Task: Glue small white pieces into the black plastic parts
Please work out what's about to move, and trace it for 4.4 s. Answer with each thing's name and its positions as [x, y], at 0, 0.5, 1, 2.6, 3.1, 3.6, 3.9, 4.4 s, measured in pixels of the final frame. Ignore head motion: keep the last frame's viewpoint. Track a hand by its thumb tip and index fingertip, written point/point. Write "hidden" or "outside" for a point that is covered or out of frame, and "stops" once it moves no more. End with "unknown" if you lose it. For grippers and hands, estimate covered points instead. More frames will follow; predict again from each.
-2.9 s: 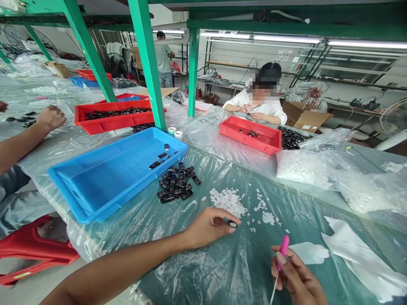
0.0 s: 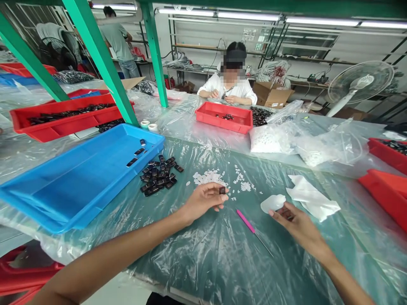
translucent glue bottle: [273, 203] [261, 191] [261, 198] [245, 217] [247, 217] stops
black plastic part: [223, 191] [219, 205] [217, 207] [216, 214] [218, 215] [220, 212] stops
left hand: [229, 197]/[229, 194] [226, 211]/[226, 204] [228, 216]/[224, 212] [228, 222]/[226, 218] [224, 223]/[227, 216] [226, 220]/[230, 211] stops
right hand: [270, 213]/[274, 212] [261, 196]/[254, 194] [270, 197]/[259, 201] [247, 216]/[246, 209] unknown

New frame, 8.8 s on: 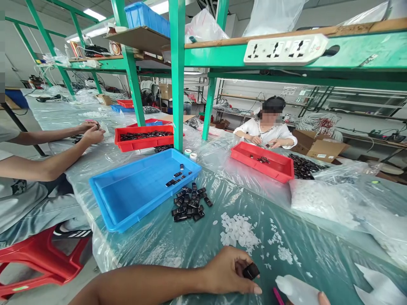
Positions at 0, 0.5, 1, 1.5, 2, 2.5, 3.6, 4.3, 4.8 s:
translucent glue bottle: hidden hidden hidden [297, 294] [299, 302] [300, 304] [302, 304] outside outside
black plastic part: [251, 271] [256, 275] [254, 279] [255, 277] [254, 279] stops
left hand: [265, 298]/[261, 280] [264, 292]/[261, 282] [267, 303]/[260, 278] [267, 298]/[262, 280] [268, 299]/[263, 283] [266, 299]/[262, 284] [266, 298]/[269, 284] [265, 291]/[272, 283] [266, 298]/[269, 285]

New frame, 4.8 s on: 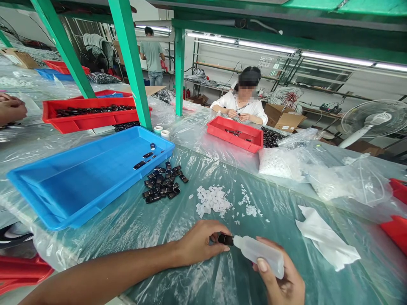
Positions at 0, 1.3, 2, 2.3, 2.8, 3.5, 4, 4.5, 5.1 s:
translucent glue bottle: [260, 253] [259, 259] [263, 252] [259, 256] [259, 256] [263, 251] [260, 248] [263, 247] [290, 229]
left hand: [232, 252]/[235, 240] [231, 252]/[233, 241] [231, 250]/[231, 238] [230, 251]/[230, 241] [231, 249]/[230, 241] [230, 244]/[224, 237] [233, 248]/[233, 243] [231, 245]/[235, 240] [232, 245]/[232, 239]
right hand: [260, 253]/[260, 243] [256, 260]/[259, 248] [267, 251]/[262, 241] [258, 258]/[259, 245] [255, 259]/[258, 245] [257, 262]/[258, 242] [265, 248]/[257, 237] [274, 247]/[256, 235] [282, 231]/[289, 223]

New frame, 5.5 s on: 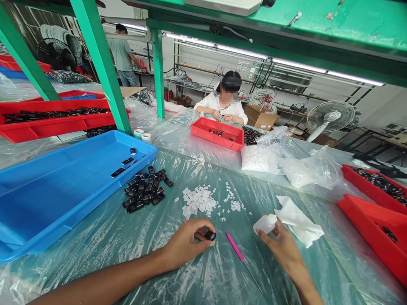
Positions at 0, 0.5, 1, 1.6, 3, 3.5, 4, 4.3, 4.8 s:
pink-handled pick tool: [240, 254] [240, 254] [246, 233] [251, 249] hidden hidden [252, 266] [253, 268] [252, 242]
black plastic part: [210, 235] [210, 237] [212, 241] [213, 244] [214, 242] [214, 243] [215, 244] [215, 241] [210, 222]
left hand: [216, 242]/[217, 236] [217, 245]/[218, 239] [218, 248]/[221, 243] [216, 250]/[223, 246] [217, 247]/[224, 242] [214, 248]/[224, 244] [217, 249]/[225, 246] [221, 247]/[225, 245] [215, 228]/[215, 227]

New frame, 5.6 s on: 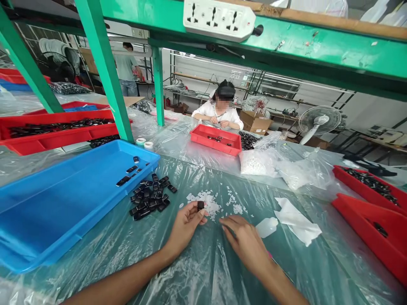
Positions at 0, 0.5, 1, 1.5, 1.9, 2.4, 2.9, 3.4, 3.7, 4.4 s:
black plastic part: [200, 205] [200, 208] [203, 215] [205, 217] [203, 213] [203, 214] [205, 216] [210, 224] [210, 225] [203, 213]
left hand: [205, 210]/[206, 206] [207, 213]/[208, 212] [209, 219]/[211, 215] [210, 222]/[212, 217] [211, 219]/[212, 215] [211, 219]/[212, 216] [212, 221]/[213, 220] [216, 229]/[218, 229] [216, 229]/[216, 239] [211, 218]/[213, 224]
right hand: [227, 226]/[218, 224] [220, 211]/[212, 207] [218, 226]/[218, 221] [218, 227]/[215, 220] [218, 222]/[215, 217] [215, 223]/[211, 219] [214, 226]/[213, 222] [221, 225]/[218, 218] [221, 226]/[217, 217] [225, 217]/[223, 207]

